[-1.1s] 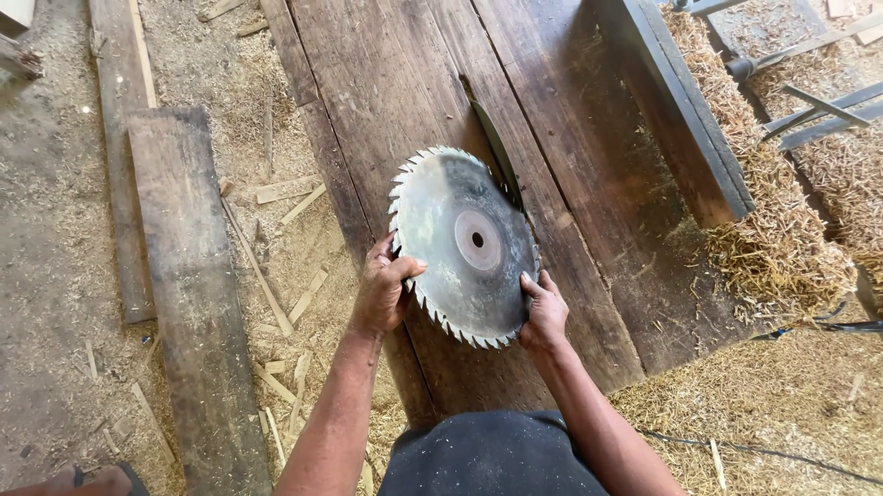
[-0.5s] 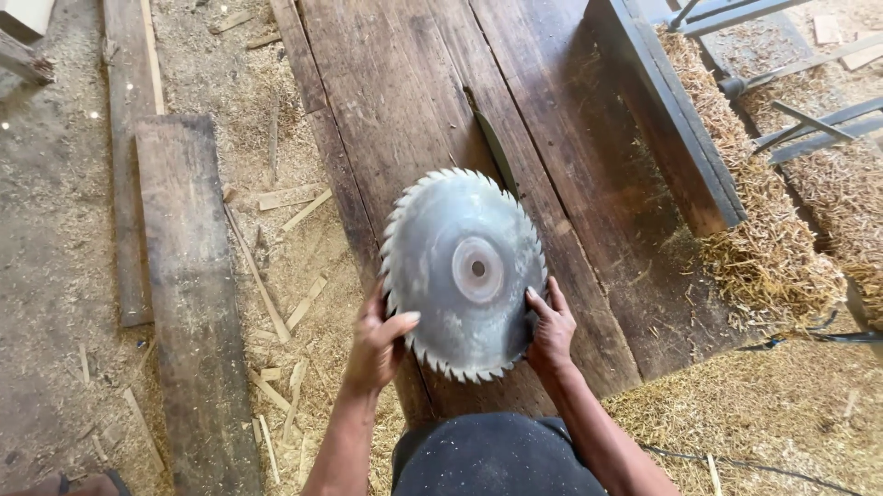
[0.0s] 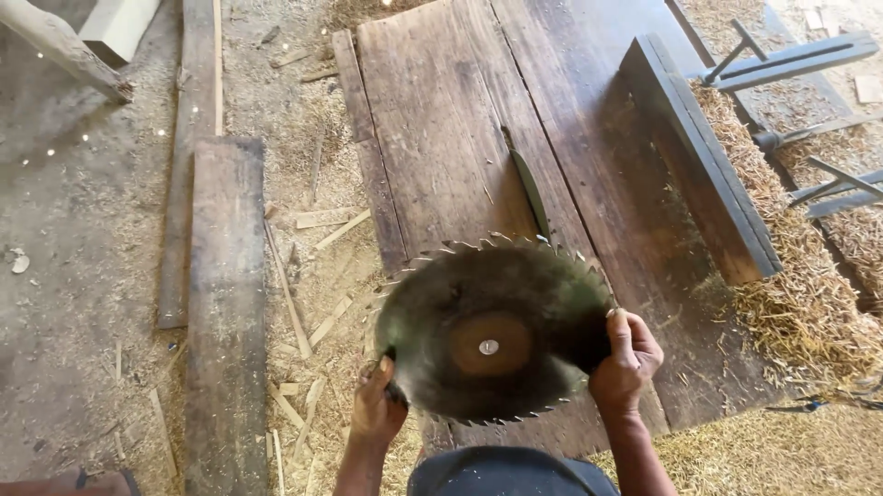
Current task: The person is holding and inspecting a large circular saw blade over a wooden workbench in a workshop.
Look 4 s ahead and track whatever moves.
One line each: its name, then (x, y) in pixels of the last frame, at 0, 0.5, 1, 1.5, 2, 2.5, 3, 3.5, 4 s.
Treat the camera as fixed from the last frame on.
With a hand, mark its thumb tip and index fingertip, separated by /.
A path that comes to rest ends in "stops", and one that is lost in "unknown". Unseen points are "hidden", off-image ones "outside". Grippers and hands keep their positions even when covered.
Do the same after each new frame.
large circular saw blade: (491, 335) (478, 315) (468, 319) (536, 299) (545, 327) (580, 333) (633, 397) (636, 408) (633, 382)
left hand: (382, 358)/(404, 353) (382, 341)/(402, 318) (364, 341)/(379, 324) (371, 362)/(368, 353) (401, 489)/(390, 477) (409, 446)/(400, 433) (407, 381)/(402, 367) (407, 387)/(404, 372) (425, 396)/(416, 378)
right hand: (618, 316)/(609, 312) (585, 327)/(586, 301) (566, 333)/(564, 322) (594, 311)/(601, 299) (609, 337)/(612, 327) (650, 372)/(653, 364) (726, 443)/(726, 444) (731, 476)/(731, 468) (710, 435)/(727, 403)

